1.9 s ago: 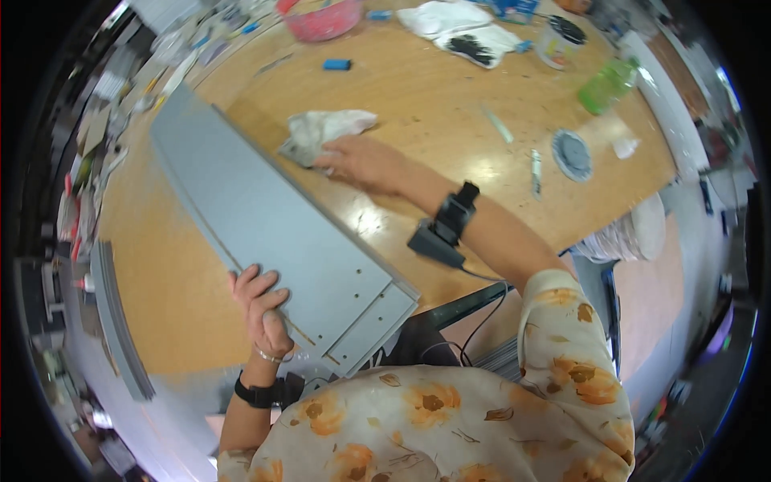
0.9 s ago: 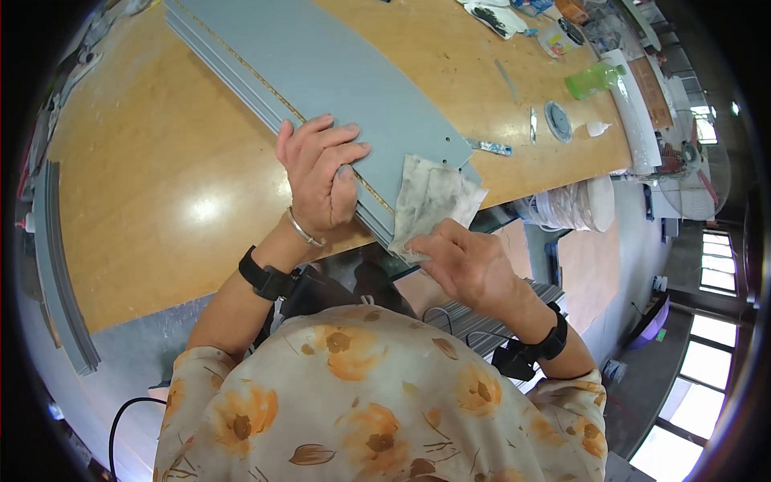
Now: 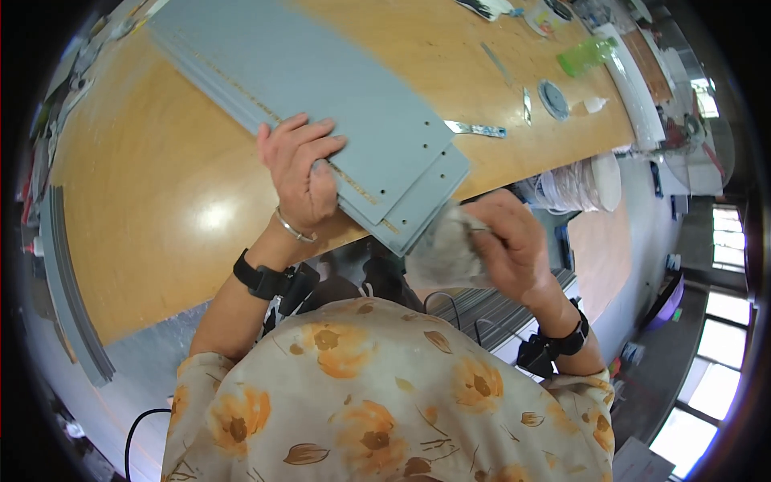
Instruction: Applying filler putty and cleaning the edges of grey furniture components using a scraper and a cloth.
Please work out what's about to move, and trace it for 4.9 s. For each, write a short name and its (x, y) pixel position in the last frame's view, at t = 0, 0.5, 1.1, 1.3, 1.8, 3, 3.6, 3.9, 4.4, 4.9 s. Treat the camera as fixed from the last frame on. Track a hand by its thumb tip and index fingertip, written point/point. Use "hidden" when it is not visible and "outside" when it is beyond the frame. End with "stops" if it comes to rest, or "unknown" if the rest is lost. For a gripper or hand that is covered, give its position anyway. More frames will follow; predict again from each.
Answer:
stack of wide grey panels with drilled holes: (316, 99) (314, 98) (275, 60) stops
stained white cloth: (446, 251) (471, 229) (545, 162) (593, 119) (573, 54) (273, 465) (293, 217) (336, 228) (345, 241) (332, 235)
green plastic bottle: (584, 55) (584, 55) (584, 55) (584, 55) (584, 55) (180, 347) (217, 305) (236, 305) (241, 323) (225, 318)
left hand: (321, 165)/(336, 141) (312, 169)/(325, 143) (230, 204)/(246, 185) (234, 227)/(257, 206) (406, 258)/(414, 239) (169, 360)/(177, 290) (181, 362)/(184, 311) (197, 361)/(199, 314) (212, 393)/(200, 347) (197, 387)/(182, 343)
right hand: (472, 231)/(458, 210) (499, 225)/(490, 210) (549, 122)/(542, 126) (602, 89)/(606, 81) (586, 39)/(595, 33) (200, 442)/(114, 400) (274, 153)/(260, 173) (299, 175)/(286, 195) (304, 196)/(299, 224) (301, 187)/(293, 215)

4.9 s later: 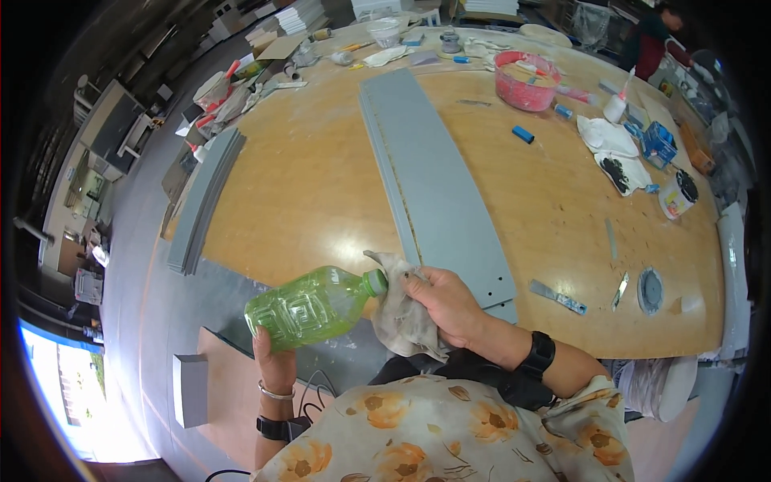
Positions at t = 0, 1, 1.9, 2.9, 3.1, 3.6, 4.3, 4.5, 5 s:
stained white cloth: (402, 313) (365, 279) (332, 280) (473, 328) (475, 328) (479, 328) (483, 333) (478, 335) (504, 362)
green plastic bottle: (311, 308) (309, 254) (322, 213) stops
left hand: (256, 328)/(269, 302) (281, 253)/(311, 245) (313, 244)/(319, 236) (435, 288)/(449, 260) (436, 288)/(450, 262) (435, 292)/(452, 263) (435, 291)/(451, 261) stops
right hand: (402, 274)/(389, 287) (365, 251)/(368, 235) (333, 266)/(347, 238) (442, 359)/(437, 343) (447, 361)/(440, 343) (460, 369)/(445, 344) (454, 366)/(440, 340) (456, 373)/(442, 348) (542, 352)/(533, 331)

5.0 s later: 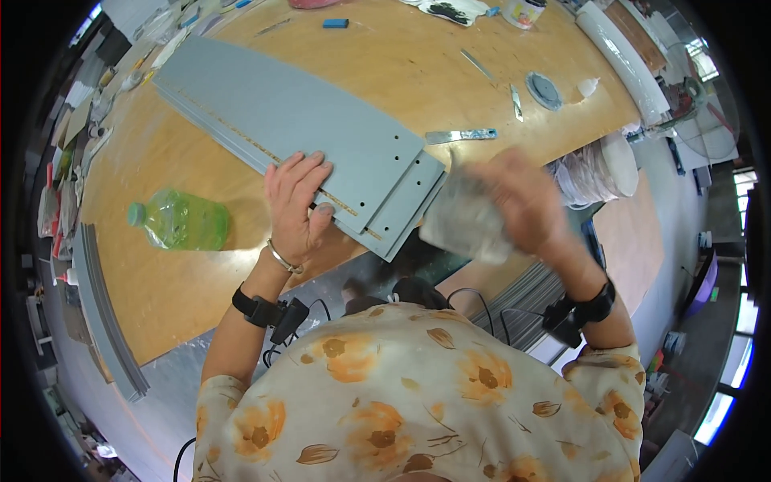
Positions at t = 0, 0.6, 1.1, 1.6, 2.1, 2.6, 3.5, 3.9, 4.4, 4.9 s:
stained white cloth: (464, 217) (426, 103) (392, 188) (415, 187) (421, 191) (439, 248) (440, 233) (403, 263) (420, 254) (388, 250)
left hand: (334, 206)/(327, 167) (308, 212)/(307, 177) (325, 204)/(325, 169) (339, 202)/(339, 166) (337, 205)/(335, 167) (331, 204)/(330, 166) (349, 202)/(351, 178) (339, 182)/(346, 154) stops
right hand: (493, 182)/(469, 167) (456, 153)/(438, 135) (407, 255)/(391, 251) (425, 251)/(392, 246) (430, 251)/(403, 245) (430, 210)/(413, 194) (421, 224)/(417, 201) (421, 264)/(404, 259) (422, 256)/(404, 246) (404, 256)/(388, 247)

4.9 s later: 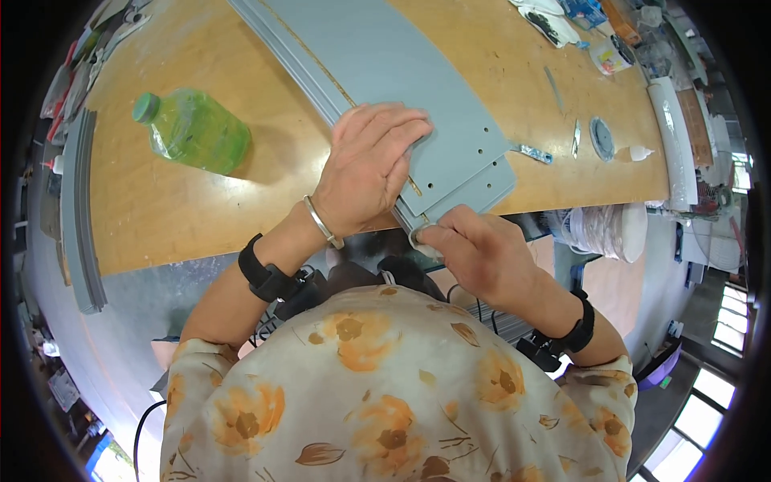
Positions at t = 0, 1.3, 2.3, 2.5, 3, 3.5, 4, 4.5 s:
stack of wide grey panels with drilled holes: (379, 82) (394, 90) (354, 80) (362, 79) (362, 66) (359, 68) hidden hidden
stained white cloth: (424, 240) (555, 153) stops
metal scraper with blue-stained handle: (531, 152) (499, 145) (505, 137) (494, 169) (464, 212) (434, 240) (436, 230) (432, 230)
left hand: (400, 151)/(424, 129) (376, 205)/(354, 139) (347, 131)/(286, 108) (355, 133)/(297, 109) (384, 138)/(315, 104) (396, 139)/(319, 101) unknown
right hand: (443, 253)/(430, 239) (509, 175)/(507, 152) (521, 151)/(511, 122) (522, 173)/(496, 159) (471, 232)/(462, 201) (451, 263)/(432, 228) (467, 263)/(437, 220) (465, 258)/(422, 225)

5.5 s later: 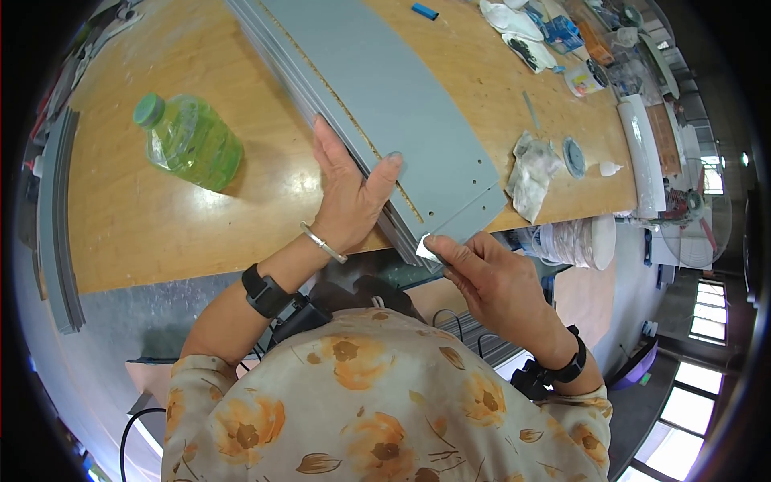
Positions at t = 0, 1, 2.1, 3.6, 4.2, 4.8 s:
stack of wide grey panels with drilled holes: (376, 94) (375, 96) (369, 96) (375, 109) (378, 105) (382, 100)
metal scraper with blue-stained handle: (434, 251) (437, 254) (449, 170) (445, 279) (439, 273) (445, 272)
left hand: (400, 162)/(318, 123) (405, 164)/(320, 122) (371, 152)/(314, 109) (393, 160)/(321, 118) unknown
right hand: (453, 274)/(436, 243) (464, 289)/(441, 246) (441, 213)/(446, 145) (455, 306)/(448, 268) (446, 305)/(440, 264) (468, 305)/(452, 266)

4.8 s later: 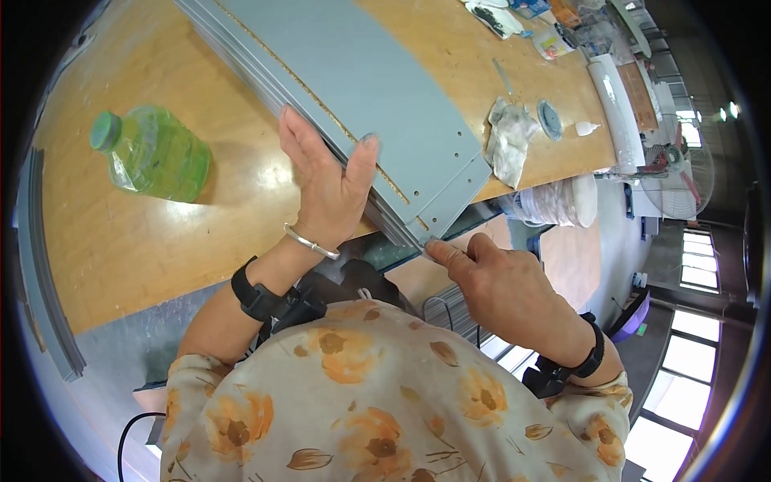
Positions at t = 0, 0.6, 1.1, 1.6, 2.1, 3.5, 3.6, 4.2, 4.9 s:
stack of wide grey panels with drilled holes: (352, 82) (356, 83) (353, 85) (356, 92) (358, 82) (357, 87) (357, 89) (362, 82) (329, 48)
stained white cloth: (510, 140) (510, 140) (510, 140) (510, 140) (510, 140) (444, 193) (444, 194) (543, 171) (432, 147)
metal scraper with blue-stained handle: (437, 252) (445, 232) (444, 239) (452, 211) (506, 181) (447, 283) (447, 284) (592, 200) hidden
left hand: (380, 146)/(290, 109) (378, 144)/(289, 110) (379, 145)/(290, 110) (375, 145)/(289, 108) (348, 143)/(282, 104) (368, 147)/(287, 110) (369, 148)/(288, 110) (349, 141)/(284, 101) (166, 200)/(92, 216)
right hand: (466, 282)/(444, 245) (475, 262)/(449, 231) (478, 268)/(451, 232) (444, 254)/(456, 182) (506, 187)/(502, 169) (459, 264)/(426, 241) (459, 264)/(425, 241) (572, 181)/(561, 170) (418, 224)/(411, 155)

